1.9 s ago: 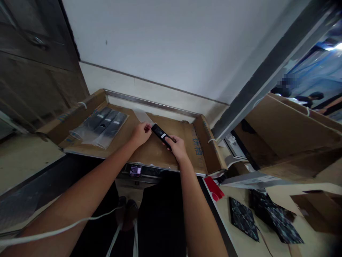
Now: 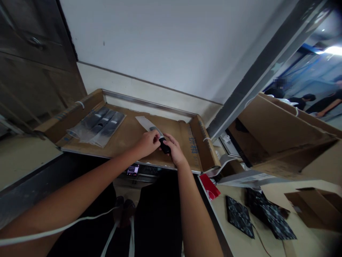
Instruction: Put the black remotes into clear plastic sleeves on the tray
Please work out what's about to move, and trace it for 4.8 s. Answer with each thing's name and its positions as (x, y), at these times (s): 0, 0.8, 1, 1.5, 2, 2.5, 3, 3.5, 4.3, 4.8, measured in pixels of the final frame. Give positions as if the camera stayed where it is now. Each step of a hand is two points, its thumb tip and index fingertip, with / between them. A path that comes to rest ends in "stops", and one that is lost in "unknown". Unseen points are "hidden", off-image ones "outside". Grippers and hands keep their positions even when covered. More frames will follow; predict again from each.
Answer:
black remote: (161, 140) (159, 135) (159, 135) (157, 131) (155, 134) (156, 136) (156, 138) (158, 131) (149, 133) (122, 127)
clear plastic sleeve: (150, 127) (155, 125) (155, 126) (154, 128) (154, 133) (156, 136) (157, 140) (159, 137) (148, 139) (120, 133)
left hand: (158, 142)/(159, 140) (158, 137)/(156, 136) (158, 137)/(156, 136) (160, 140)/(158, 140) (156, 134)/(153, 134) (154, 134)/(157, 133) (152, 132)/(151, 133) (159, 133)/(163, 130) (154, 132)/(151, 131) (129, 127)/(125, 118)
right hand: (164, 141)/(163, 134) (162, 142)/(164, 137) (159, 144)/(164, 137) (160, 140)/(165, 137) (164, 142)/(163, 139) (165, 150)/(165, 148) (168, 152)/(162, 147) (168, 160)/(171, 152) (146, 147)/(146, 149) (160, 142)/(162, 140)

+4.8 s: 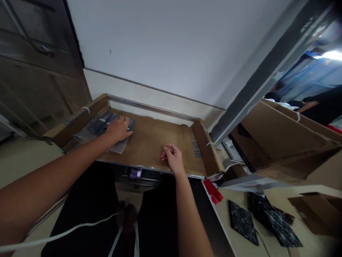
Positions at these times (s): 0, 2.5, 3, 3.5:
left hand: (133, 132)/(129, 122) (139, 143)/(139, 145) (138, 171)/(138, 168) (143, 160)/(143, 163)

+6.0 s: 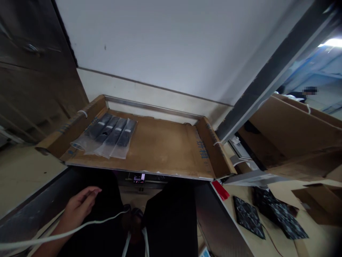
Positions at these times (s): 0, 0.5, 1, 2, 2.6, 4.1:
left hand: (98, 190)/(100, 191) (100, 190)/(102, 190) (108, 181)/(107, 182) (135, 135)/(133, 126) (135, 134)/(132, 123) (135, 135)/(133, 127)

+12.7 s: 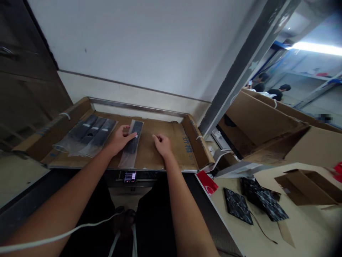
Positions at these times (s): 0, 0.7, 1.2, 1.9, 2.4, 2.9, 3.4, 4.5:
black remote: (134, 138) (138, 133) (181, 136) (177, 134) (167, 137) (150, 134) (155, 130) (164, 133)
clear plastic sleeve: (131, 143) (140, 137) (181, 139) (178, 137) (168, 141) (152, 141) (155, 136) (131, 136)
left hand: (137, 134)/(131, 128) (131, 133)/(126, 122) (131, 133)/(129, 127) (130, 133)/(130, 130) (131, 132)/(130, 131) (144, 117)/(146, 124) (151, 110)/(152, 120) (134, 112)/(132, 109)
right hand: (153, 135)/(154, 141) (142, 136)/(143, 133) (179, 139)/(184, 137) (175, 138)/(180, 135) (162, 140)/(165, 139) (145, 145)/(149, 141) (145, 146)/(149, 144) (157, 139)/(160, 138)

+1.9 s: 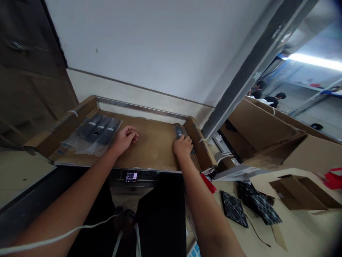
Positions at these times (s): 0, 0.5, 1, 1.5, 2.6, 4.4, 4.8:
black remote: (181, 136) (171, 138) (156, 135) (161, 132) (169, 134) (166, 135) (165, 135)
clear plastic sleeve: (181, 139) (172, 143) (158, 143) (161, 137) (135, 137) (138, 134) (138, 134)
left hand: (136, 133)/(135, 130) (136, 133)/(136, 132) (151, 119)/(152, 125) (159, 112)/(159, 121) (140, 113)/(137, 110) (129, 126)/(132, 127) (131, 129)/(135, 128)
right hand: (178, 140)/(183, 138) (166, 141)/(168, 140) (151, 146)/(154, 142) (151, 146)/(154, 145) (162, 140)/(164, 139) stops

